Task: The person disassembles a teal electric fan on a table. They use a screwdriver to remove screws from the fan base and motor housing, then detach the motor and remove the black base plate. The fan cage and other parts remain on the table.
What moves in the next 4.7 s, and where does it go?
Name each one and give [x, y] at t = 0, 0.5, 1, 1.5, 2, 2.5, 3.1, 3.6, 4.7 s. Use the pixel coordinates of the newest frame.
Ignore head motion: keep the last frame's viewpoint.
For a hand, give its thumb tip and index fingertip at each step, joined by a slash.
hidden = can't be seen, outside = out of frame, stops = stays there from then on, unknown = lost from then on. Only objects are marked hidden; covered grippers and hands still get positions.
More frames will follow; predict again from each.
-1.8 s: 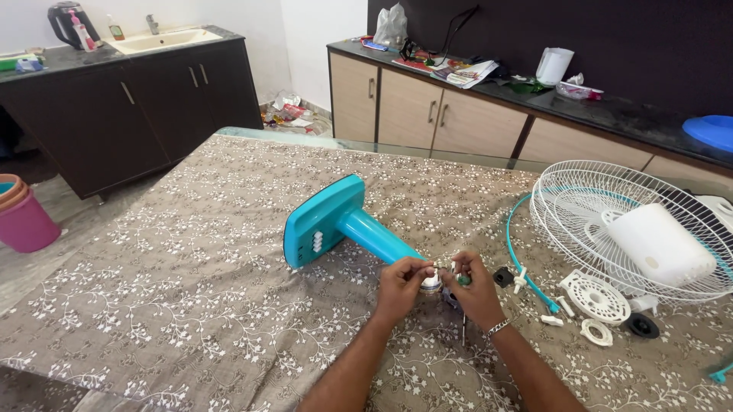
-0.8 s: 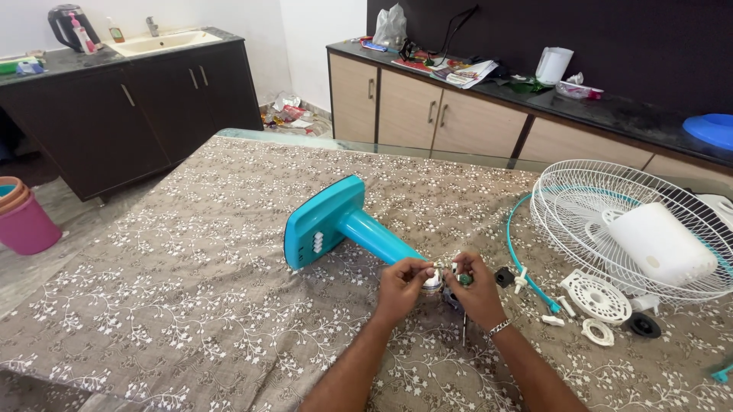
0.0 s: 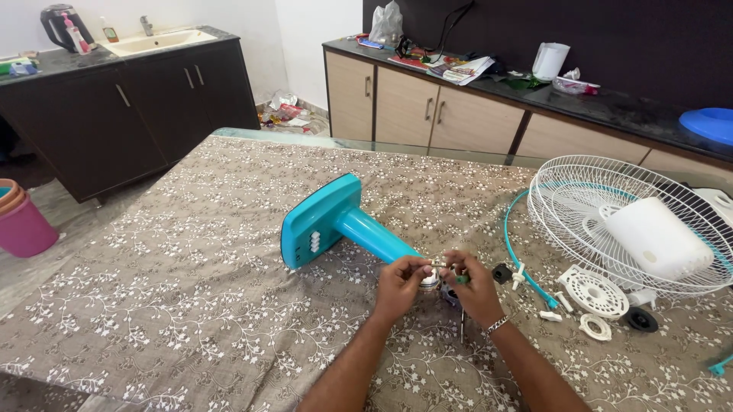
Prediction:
teal fan stand with black base plate: [336, 223] [336, 223] [336, 223] [336, 223] [336, 223] [336, 223] [314, 214] stops
metal fan motor: [449, 295] [449, 295] [449, 295] [449, 295] [449, 295] [449, 295] [449, 295] [449, 295] [471, 284]
green screwdriver: [459, 277] [459, 284] [455, 293] [525, 257] [538, 280] [518, 272] [496, 280] [493, 294] [475, 256]
left hand: [428, 269]/[430, 263] [429, 273]/[428, 264] [427, 274]/[426, 278] [391, 249]/[388, 248] [368, 245]/[371, 245] [397, 250]/[379, 248] [383, 248]/[361, 239] [380, 251]/[334, 232] [429, 300]/[431, 260]
right hand: [442, 272]/[445, 256] [441, 275]/[439, 269] [439, 281]/[441, 272] [509, 263]/[515, 262] [532, 286]/[539, 282] [500, 275]/[511, 266] [482, 281]/[487, 286] [476, 289]/[486, 276] [460, 253]/[462, 263]

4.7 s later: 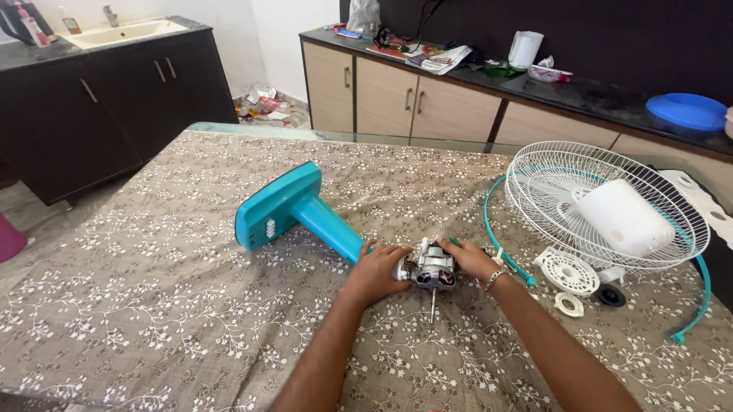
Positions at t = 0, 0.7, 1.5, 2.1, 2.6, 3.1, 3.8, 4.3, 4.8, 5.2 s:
teal fan stand with black base plate: [293, 208] [293, 208] [294, 209] [289, 208] [290, 205] [291, 207] [278, 203] stops
metal fan motor: [435, 267] [433, 267] [430, 274] [432, 270] [431, 267] [429, 256] [418, 264] [412, 286] [402, 297] [399, 292]
green screwdriver: [455, 243] hidden hidden hidden [455, 237] [458, 226] [448, 267] [442, 298] [425, 322] [424, 308]
left hand: [410, 288]/[411, 248] [382, 266]/[380, 261] [359, 236]/[316, 230] [352, 237]/[316, 233] [350, 234]/[343, 226] [375, 249]/[368, 240] [362, 250]/[351, 225] [365, 253]/[356, 227] [354, 252]/[356, 242] [356, 252]/[363, 233]
right hand: [439, 240]/[442, 251] [436, 240]/[452, 245] [430, 245]/[428, 258] [436, 243]/[431, 258] [440, 238]/[436, 247] [439, 226]/[435, 226] [422, 277]/[428, 241] [414, 303]/[420, 268] [404, 324]/[407, 298] [399, 310]/[402, 282]

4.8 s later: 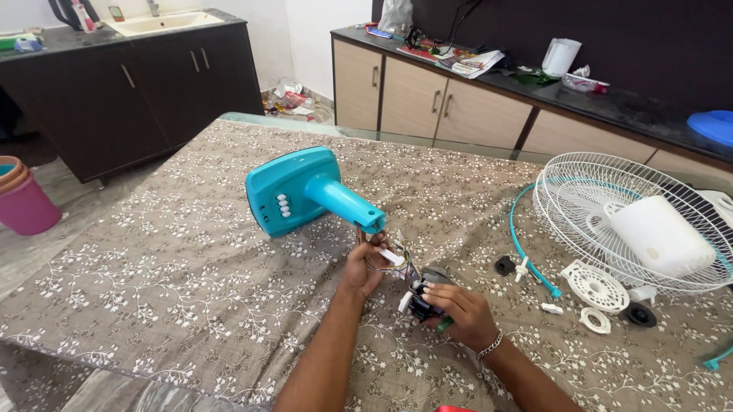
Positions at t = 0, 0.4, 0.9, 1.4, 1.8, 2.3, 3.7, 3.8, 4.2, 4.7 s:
teal fan stand with black base plate: [308, 191] [311, 191] [313, 195] [309, 193] [306, 195] [305, 199] [302, 205] [304, 207] [306, 213] [309, 211]
metal fan motor: [427, 294] [425, 289] [421, 258] [445, 245] [453, 243] stops
green screwdriver: [444, 323] [444, 308] [439, 265] [490, 235] [497, 226] [490, 214] [491, 240] [488, 243] [494, 239] [465, 275]
left hand: [376, 249]/[379, 239] [378, 248]/[386, 231] [379, 242]/[389, 228] [355, 227]/[382, 220] [364, 228]/[377, 218] [372, 229]/[382, 218] [383, 232]/[377, 215] [386, 235]/[371, 217] [391, 239]/[370, 221] [372, 231]/[365, 222]
right hand: [423, 323]/[428, 297] [418, 309]/[424, 281] [412, 276]/[439, 240] [451, 233]/[485, 216] [462, 223]/[490, 215] [461, 212]/[480, 209] [475, 239]/[476, 239] [473, 239]/[475, 236] [473, 234]/[489, 230] [449, 267]/[447, 281]

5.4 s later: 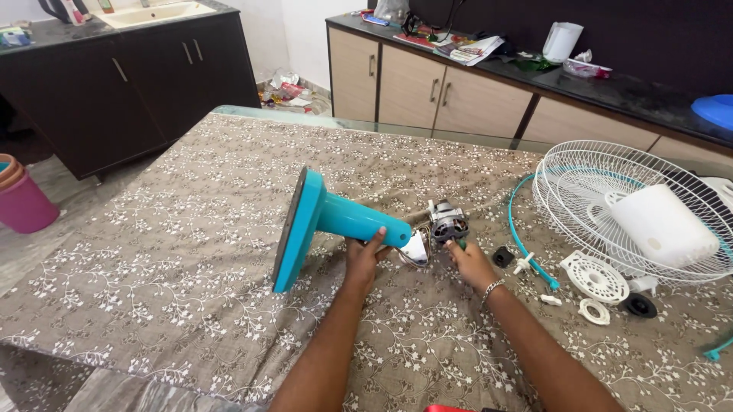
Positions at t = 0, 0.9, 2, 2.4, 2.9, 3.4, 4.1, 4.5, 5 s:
teal fan stand with black base plate: [321, 223] [322, 245] [431, 253] [436, 256] [449, 250] [454, 242] [457, 239] stops
metal fan motor: [448, 222] [379, 193] stops
green screwdriver: [460, 244] [406, 208] [477, 248] [508, 265] [526, 264] [510, 250] [427, 253] [421, 258] [418, 261]
small silver screw: hidden hidden [363, 235] [378, 237] [398, 229] [404, 218] stops
left hand: [383, 230]/[363, 219] [382, 233]/[366, 216] [431, 248]/[434, 218] [391, 211]/[404, 204] [416, 256]/[408, 220] [423, 238]/[400, 206] [410, 232]/[403, 212] [408, 233]/[405, 225] [409, 226]/[403, 213]
right hand: [450, 243]/[445, 256] [395, 207]/[392, 219] [490, 264]/[490, 246] [481, 265]/[489, 246] [509, 248]/[512, 242] [519, 250]/[511, 251] [418, 248]/[417, 236] [421, 256]/[416, 248] [424, 254]/[411, 250]

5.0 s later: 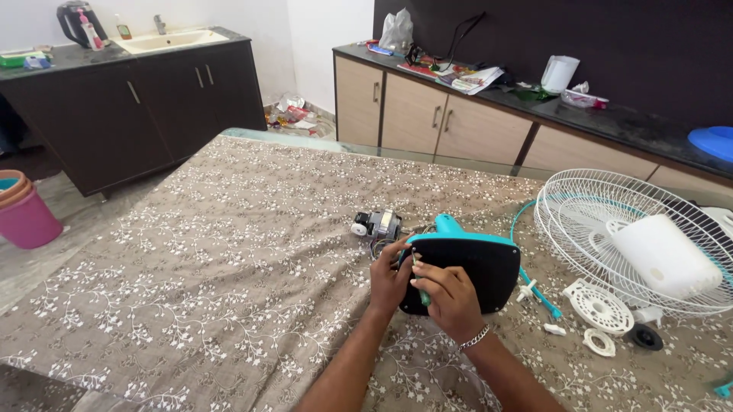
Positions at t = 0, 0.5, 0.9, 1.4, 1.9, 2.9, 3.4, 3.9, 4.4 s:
green screwdriver: [423, 291] [423, 293] [424, 290] [423, 281] [419, 274] [415, 268] [414, 267] [421, 281] [417, 276]
right hand: [428, 284]/[416, 280] [426, 284]/[415, 278] [424, 285]/[416, 275] [418, 288]/[410, 285] [417, 289]/[413, 279] [422, 291]/[412, 284] [417, 292]/[410, 286] [415, 300]/[413, 295] [410, 299]/[408, 297]

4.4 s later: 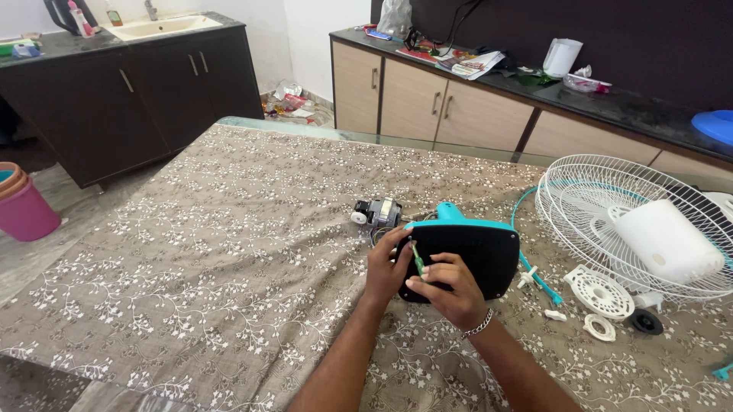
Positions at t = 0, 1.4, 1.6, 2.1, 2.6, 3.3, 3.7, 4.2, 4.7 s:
green screwdriver: [418, 262] [417, 255] [422, 267] [417, 260] [415, 254] [415, 252] [446, 269] [424, 259] [455, 248]
right hand: [411, 285]/[409, 282] [417, 281]/[417, 277] [415, 286]/[411, 282] [414, 285]/[412, 281] [421, 281]/[412, 278] [418, 278]/[417, 273] [435, 268]/[436, 262] [413, 271]/[425, 257] [439, 245]/[427, 241]

